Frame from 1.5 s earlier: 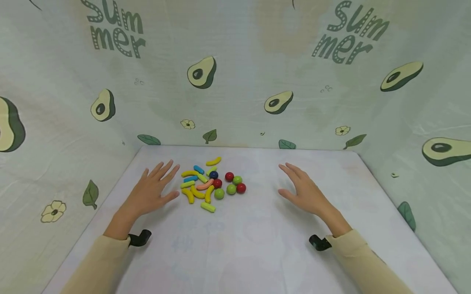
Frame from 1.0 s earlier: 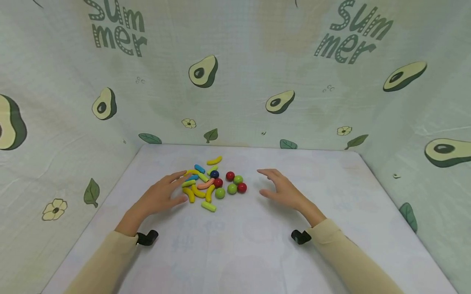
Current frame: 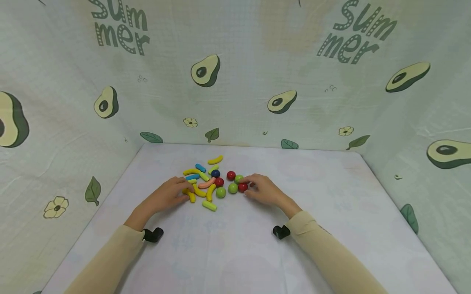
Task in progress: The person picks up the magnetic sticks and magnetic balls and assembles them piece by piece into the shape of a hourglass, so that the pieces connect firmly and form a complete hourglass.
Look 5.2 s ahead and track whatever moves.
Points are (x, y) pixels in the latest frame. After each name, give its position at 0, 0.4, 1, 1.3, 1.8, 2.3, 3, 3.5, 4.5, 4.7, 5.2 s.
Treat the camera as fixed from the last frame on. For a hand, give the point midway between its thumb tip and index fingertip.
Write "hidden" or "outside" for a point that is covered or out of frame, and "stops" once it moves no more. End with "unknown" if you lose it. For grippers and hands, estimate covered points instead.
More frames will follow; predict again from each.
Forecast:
red magnetic ball: (243, 187) (244, 188) (251, 189) (264, 190) (281, 193) (288, 194) (287, 194) (284, 193) stops
yellow curved magnetic stick: (191, 195) (190, 196) (189, 196) (189, 196) (189, 195) (189, 195) (221, 194) (251, 196) (270, 193) stops
left hand: (190, 198) (189, 198) (187, 198) (188, 198) (187, 197) (188, 197) (222, 197) (253, 199) (273, 195) stops
right hand: (244, 189) (244, 190) (252, 191) (264, 192) (282, 196) (290, 196) (289, 195) (287, 195) stops

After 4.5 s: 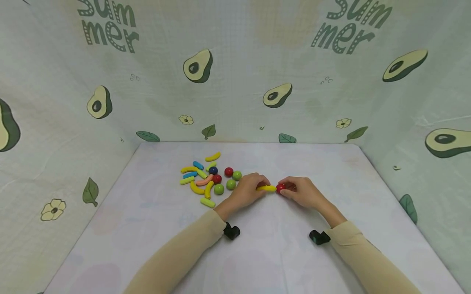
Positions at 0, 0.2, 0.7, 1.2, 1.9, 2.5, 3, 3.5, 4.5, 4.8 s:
yellow curved magnetic stick: (267, 189) (268, 189) (269, 191) (273, 195) (278, 200) (281, 202) stops
left hand: (270, 191) (271, 191) (272, 194) (274, 199) (278, 206) (274, 203) (231, 166) (215, 156) stops

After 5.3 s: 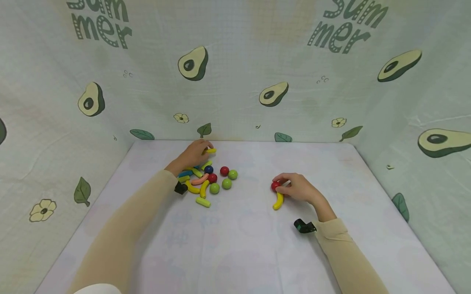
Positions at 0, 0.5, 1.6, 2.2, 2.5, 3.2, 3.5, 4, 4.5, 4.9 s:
red magnetic ball: (276, 186) (275, 186) (276, 186) (276, 186) (276, 186) (277, 185) (278, 186) (280, 191) (283, 195) (283, 195)
yellow curved magnetic stick: (209, 151) (222, 154) (261, 182) (265, 181) (265, 181) (266, 179) (267, 179) (270, 181) stops
left hand: (210, 152) (223, 155) (262, 183) (265, 182) (265, 181) (266, 182) (266, 181) (267, 182) (269, 183) (251, 172)

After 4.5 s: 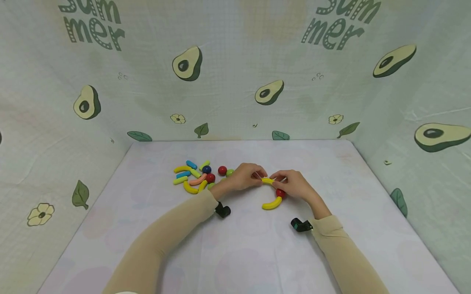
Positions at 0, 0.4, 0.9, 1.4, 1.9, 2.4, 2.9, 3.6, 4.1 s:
green magnetic ball: (230, 172) (230, 172) (230, 172) (233, 172) (240, 174) (248, 180) (253, 184) stops
left hand: (266, 181) (248, 171) (238, 175) (239, 175) (246, 177) (252, 182) (258, 185) stops

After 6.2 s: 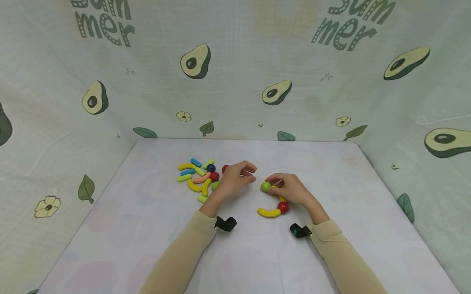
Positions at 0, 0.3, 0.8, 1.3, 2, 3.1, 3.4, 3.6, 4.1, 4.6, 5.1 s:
yellow curved magnetic stick: (205, 187) (205, 187) (205, 187) (206, 186) (208, 183) (208, 177) (213, 171) (222, 170) (250, 177) (258, 181) (258, 181)
left hand: (256, 175) (236, 165) (210, 179) (208, 187) (212, 187) (211, 180) (216, 172) (226, 172) (253, 179) (261, 183) (260, 184)

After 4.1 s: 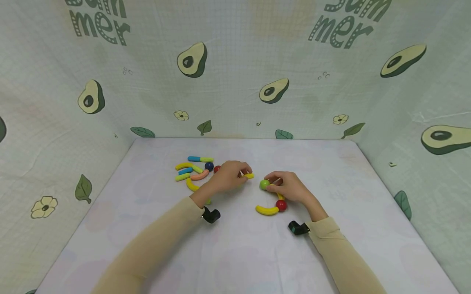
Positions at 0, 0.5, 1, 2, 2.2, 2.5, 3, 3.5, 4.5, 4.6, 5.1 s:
red magnetic ball: (281, 205) (281, 206) (281, 206) (279, 212) (280, 214) stops
yellow curved magnetic stick: (279, 195) (280, 195) (281, 196) (284, 199) (286, 201) stops
green magnetic ball: (264, 185) (266, 184) (268, 183) (274, 187) (275, 189) (278, 193) stops
yellow curved magnetic stick: (248, 176) (255, 179) (256, 180) (263, 181) (265, 180) stops
green magnetic ball: (226, 180) (226, 180) (226, 180) (226, 180) (226, 180) (226, 180) (226, 180) (226, 180) (231, 178) (234, 179) (248, 185)
left hand: (251, 177) (259, 182) (258, 183) (261, 183) (263, 183) (266, 184) (255, 174) (234, 180) (235, 181) (238, 182) (253, 188)

